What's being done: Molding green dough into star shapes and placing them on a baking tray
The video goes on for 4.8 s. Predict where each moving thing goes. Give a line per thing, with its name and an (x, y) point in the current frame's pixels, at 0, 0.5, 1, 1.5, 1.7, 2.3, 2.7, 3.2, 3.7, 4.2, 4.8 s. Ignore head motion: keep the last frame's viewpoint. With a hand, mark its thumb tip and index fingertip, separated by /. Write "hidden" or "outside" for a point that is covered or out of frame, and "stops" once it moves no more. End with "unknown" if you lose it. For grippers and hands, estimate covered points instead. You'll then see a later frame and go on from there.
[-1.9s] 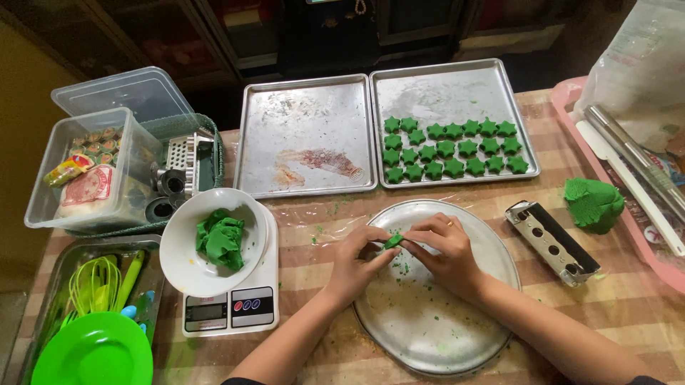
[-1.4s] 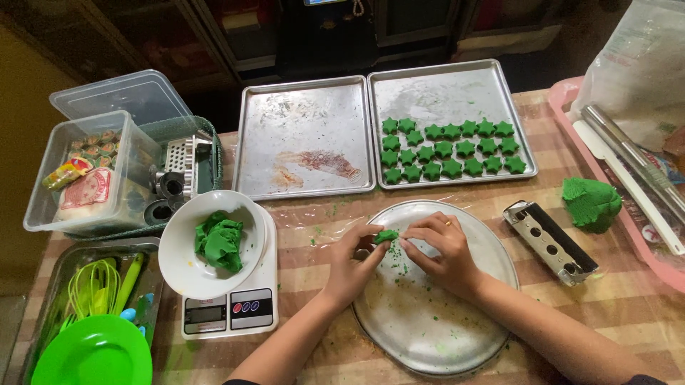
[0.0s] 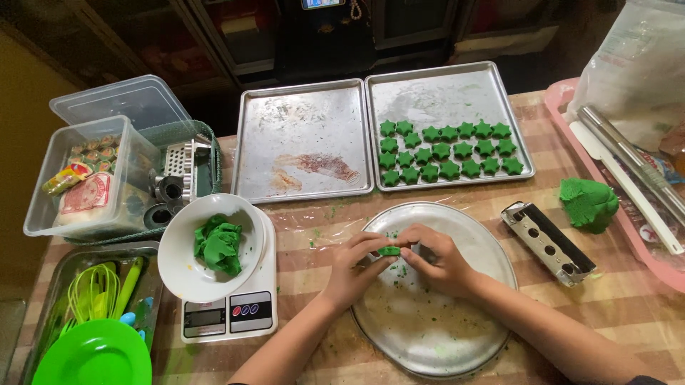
left hand: (398, 256)/(395, 242) (389, 251)/(387, 229) (388, 250)/(386, 235) (387, 248)/(386, 235) (388, 250)/(386, 236) (386, 250)/(381, 235) (385, 247)/(382, 229) (388, 250)/(391, 235) (397, 257)/(389, 243) (391, 253)/(387, 239) (390, 249)/(387, 230)
right hand: (398, 245)/(389, 246) (400, 249)/(398, 240) (404, 239)/(400, 237) (399, 244)/(393, 244) (398, 246)/(392, 241) (401, 242)/(395, 236) (403, 236)/(396, 238) (396, 250)/(392, 243) (402, 243)/(391, 239) (399, 250)/(394, 240) (401, 239)/(397, 234)

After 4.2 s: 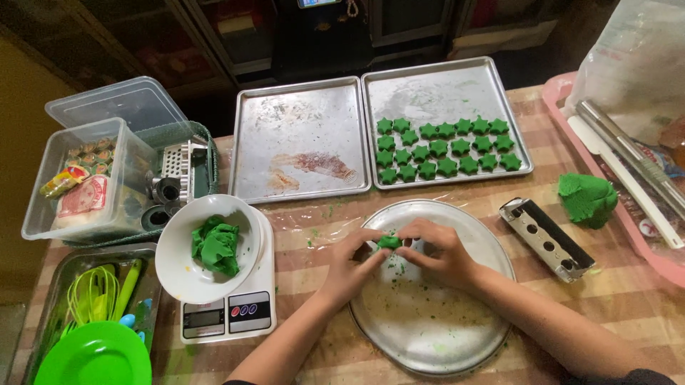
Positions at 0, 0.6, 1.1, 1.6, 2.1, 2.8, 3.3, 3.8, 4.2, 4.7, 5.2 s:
left hand: (390, 251)/(385, 237) (388, 247)/(385, 228) (380, 240)/(390, 224) (381, 243)/(388, 225) (382, 243)/(392, 228) (381, 241)/(381, 230) (377, 237)/(378, 227) (377, 239)/(377, 228) (387, 247)/(372, 225) (393, 253)/(386, 243) (392, 248)/(388, 237)
right hand: (397, 248)/(392, 238) (399, 237)/(395, 231) (396, 242)/(393, 236) (402, 232)/(397, 231) (395, 239)/(392, 239) (393, 244)/(394, 239) (400, 238)/(393, 234) (394, 241)/(392, 237) (395, 244)/(397, 243) (397, 250)/(393, 247) (401, 238)/(395, 241)

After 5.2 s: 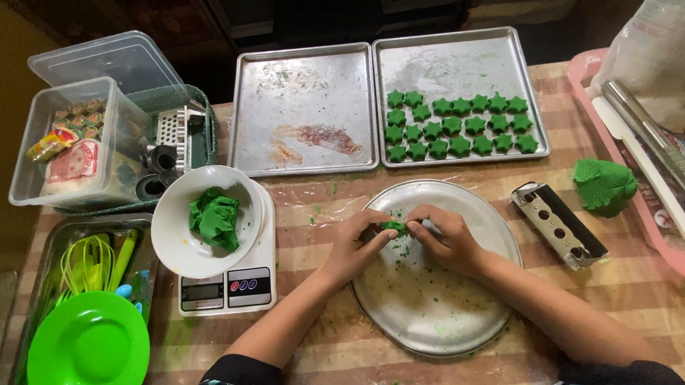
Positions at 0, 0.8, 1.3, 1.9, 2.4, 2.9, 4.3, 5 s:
left hand: (399, 231)/(396, 219) (400, 236)/(402, 220) (394, 230)/(386, 209) (391, 228)/(385, 209) (391, 225)/(388, 209) (396, 229)/(397, 212) (396, 225)/(393, 210) (392, 228)/(386, 208)

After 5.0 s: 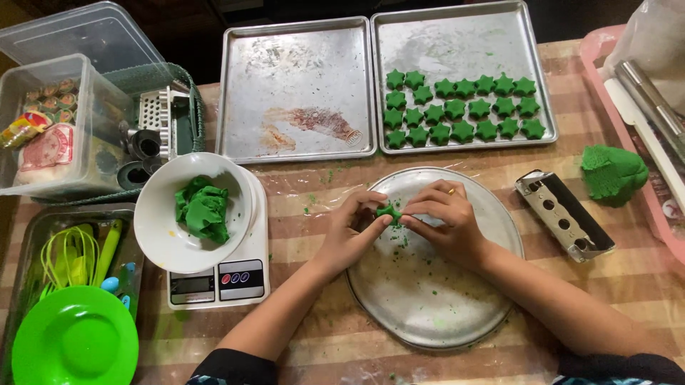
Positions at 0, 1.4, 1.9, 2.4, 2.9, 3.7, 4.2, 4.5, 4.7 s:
green dough star: (389, 214) (392, 220) (399, 213) (394, 213) (395, 214) (397, 221) (397, 227) (405, 216) (435, 148)
left hand: (388, 218)/(383, 197) (397, 222)/(387, 206) (396, 221)/(393, 207) (392, 216)/(392, 201) (396, 218)/(393, 202) (399, 223)/(398, 211) (403, 233)/(401, 218) (394, 220)/(392, 210) (394, 219)/(388, 215)
right hand: (402, 217)/(404, 214) (397, 234)/(399, 208) (402, 222)/(405, 208) (405, 219)/(405, 214) (402, 225)/(403, 214) (395, 228)/(396, 213) (394, 229)/(398, 222) (405, 224)/(404, 211) (439, 150)/(449, 137)

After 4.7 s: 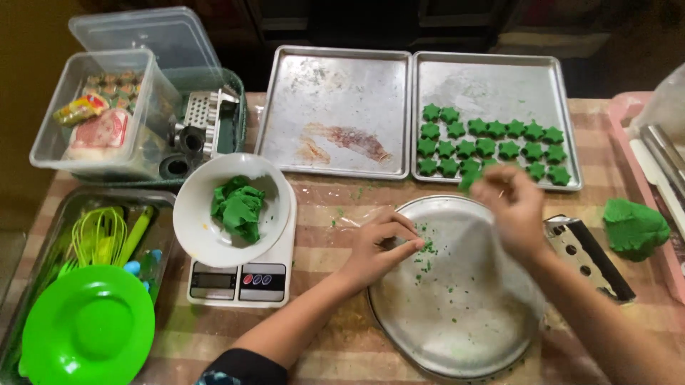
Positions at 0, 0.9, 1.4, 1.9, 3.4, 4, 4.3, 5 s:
green dough star: (470, 181) (460, 112) (470, 114) stops
lump of green dough: (238, 206) (238, 206) (238, 206) (238, 206) (438, 273) (414, 252) (416, 254) (413, 277)
left hand: (424, 243)/(418, 238) (415, 230)/(413, 237) (417, 233)/(415, 240) (422, 233)/(420, 237) (413, 226)/(416, 229) (394, 216)/(396, 203) stops
right hand: (474, 183)/(483, 172) (451, 116)/(449, 108) (469, 119)/(464, 109) (292, 183)/(288, 143) (417, 291)/(412, 255) (401, 249)/(416, 244) (397, 269)/(404, 237) (394, 278)/(405, 271)

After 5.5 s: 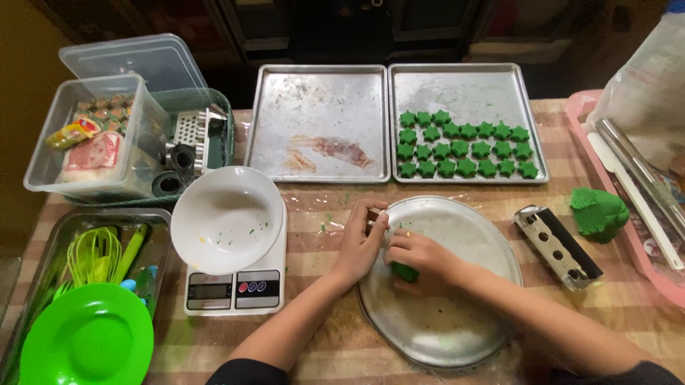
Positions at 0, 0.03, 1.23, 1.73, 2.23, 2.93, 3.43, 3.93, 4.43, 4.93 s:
lump of green dough: (405, 267) (407, 270) hidden (415, 260) (392, 270) (428, 263) (450, 255) stops
left hand: (382, 215)/(385, 207) (382, 215)/(385, 207) (386, 218)/(390, 214) (443, 298)/(440, 257) (405, 276)/(391, 262) (418, 298)/(403, 239) (370, 217)/(369, 200) (377, 217)/(376, 204) stops
right hand: (397, 281)/(389, 262) (397, 285)/(389, 263) (405, 257)/(418, 265) (438, 229)/(406, 230) (447, 277)/(434, 223) (408, 292)/(409, 263) (445, 278)/(440, 248) (415, 280)/(402, 282) (419, 290)/(405, 285) (415, 296)/(411, 298)

